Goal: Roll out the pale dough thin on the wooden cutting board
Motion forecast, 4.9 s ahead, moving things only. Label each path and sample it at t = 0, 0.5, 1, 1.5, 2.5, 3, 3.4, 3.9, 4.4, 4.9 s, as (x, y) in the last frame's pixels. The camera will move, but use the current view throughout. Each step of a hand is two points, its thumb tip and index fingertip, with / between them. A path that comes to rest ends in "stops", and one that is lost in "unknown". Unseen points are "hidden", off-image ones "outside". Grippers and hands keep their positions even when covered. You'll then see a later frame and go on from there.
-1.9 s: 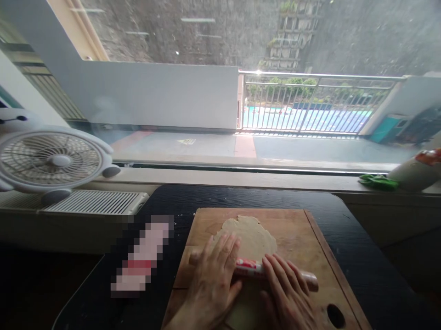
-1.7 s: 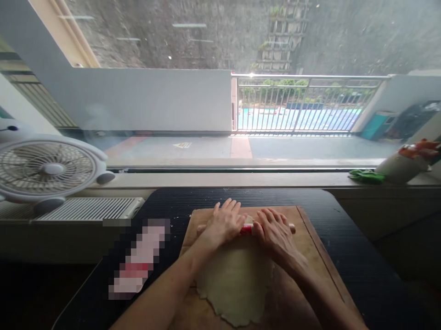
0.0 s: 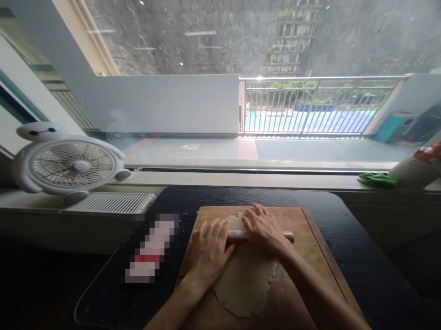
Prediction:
wooden rolling pin with red and white label: (243, 236) (233, 266) (219, 261) (215, 257) (210, 257) (215, 266) (211, 258) (211, 255) (220, 264) (206, 252)
left hand: (232, 241)/(232, 221) (213, 293)/(219, 267) (206, 296)/(205, 269) (201, 294)/(199, 268) (194, 294)/(192, 270) (200, 297)/(198, 273) (192, 297)/(192, 273) (194, 289)/(192, 268) (195, 296)/(197, 273) (186, 291)/(186, 272)
right hand: (247, 217)/(246, 212) (243, 244)/(238, 233) (210, 227)/(210, 218) (211, 223)/(210, 218) (207, 221)/(207, 213) (223, 232)/(219, 223) (215, 226)/(213, 222) (215, 222)/(214, 214) (236, 245)/(233, 229) (208, 213)/(208, 206)

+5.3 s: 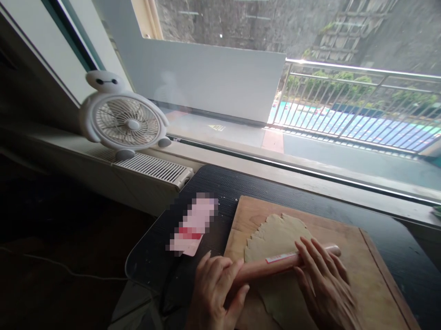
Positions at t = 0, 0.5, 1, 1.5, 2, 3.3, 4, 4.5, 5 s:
wooden rolling pin with red and white label: (272, 266) (256, 251) (265, 259) (265, 256) (256, 249) (283, 272) (289, 262) (287, 228) (285, 240)
left hand: (239, 285)/(242, 263) (234, 285)/(237, 265) (241, 287)/(242, 265) (234, 284)/(239, 263) (236, 285)/(237, 263) (256, 302)/(262, 279) (265, 254)/(267, 252) (280, 203)/(274, 204) (280, 220)/(277, 213)
right hand: (297, 267)/(296, 241) (262, 207)/(259, 206) (283, 231)/(279, 216) (287, 237)/(281, 223) (264, 206)/(260, 203) (315, 267)/(311, 243) (311, 278)/(313, 250) (313, 235)/(307, 230) (306, 248)/(305, 231)

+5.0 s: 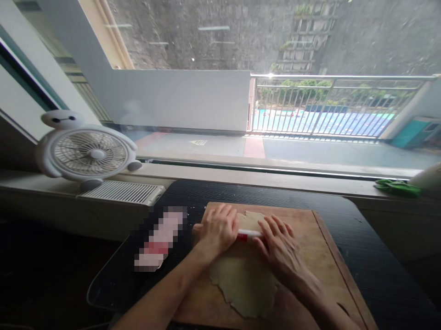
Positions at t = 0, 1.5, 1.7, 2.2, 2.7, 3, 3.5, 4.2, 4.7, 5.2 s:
wooden rolling pin with red and white label: (243, 236) (244, 241) (250, 221) (244, 242) (248, 218) (244, 235) (246, 224) (226, 250) (235, 272) (225, 270)
left hand: (238, 218)/(238, 213) (241, 245)/(241, 220) (248, 210)/(246, 204) (241, 245)/(243, 227) (249, 208)/(247, 207) (244, 242)/(245, 221) (248, 223)/(247, 212) (218, 274)/(218, 252) (225, 310)/(225, 283) (212, 309)/(209, 285)
right hand: (260, 238)/(260, 224) (263, 258)/(262, 235) (263, 219)/(262, 217) (265, 265)/(263, 238) (264, 218)/(263, 214) (264, 256)/(263, 231) (260, 233)/(260, 218) (226, 210)/(231, 214) (247, 232)/(243, 225) (229, 226)/(232, 227)

